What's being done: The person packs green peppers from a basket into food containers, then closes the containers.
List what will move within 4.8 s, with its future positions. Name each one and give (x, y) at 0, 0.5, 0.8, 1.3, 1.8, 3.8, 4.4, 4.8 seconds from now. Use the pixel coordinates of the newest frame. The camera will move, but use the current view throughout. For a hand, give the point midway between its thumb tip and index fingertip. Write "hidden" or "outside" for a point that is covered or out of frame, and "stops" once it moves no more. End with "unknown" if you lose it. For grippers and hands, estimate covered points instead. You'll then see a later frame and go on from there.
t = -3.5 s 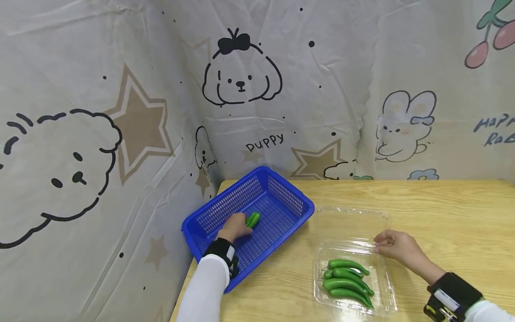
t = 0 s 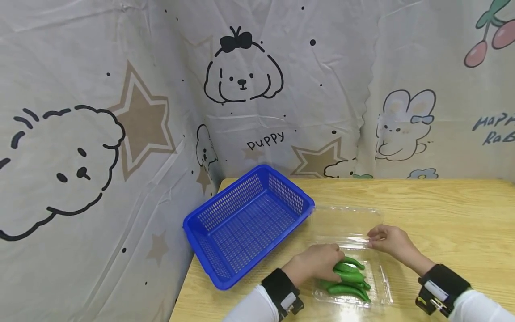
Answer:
clear plastic clamshell container: (350, 254) (350, 254) (350, 254) (351, 253) (352, 252) (353, 267) stops
left hand: (332, 267) (318, 212) (309, 204) (310, 209) (312, 210) (313, 262) (313, 273) (312, 275)
right hand: (358, 238) (357, 238) (358, 237) (359, 237) (362, 233) (378, 272) (380, 272) (380, 268)

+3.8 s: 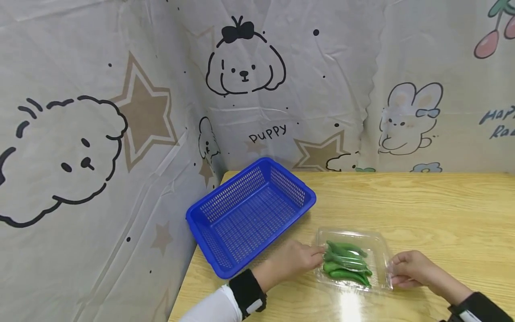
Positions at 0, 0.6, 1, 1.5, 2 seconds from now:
left hand: (313, 254) (313, 265) stops

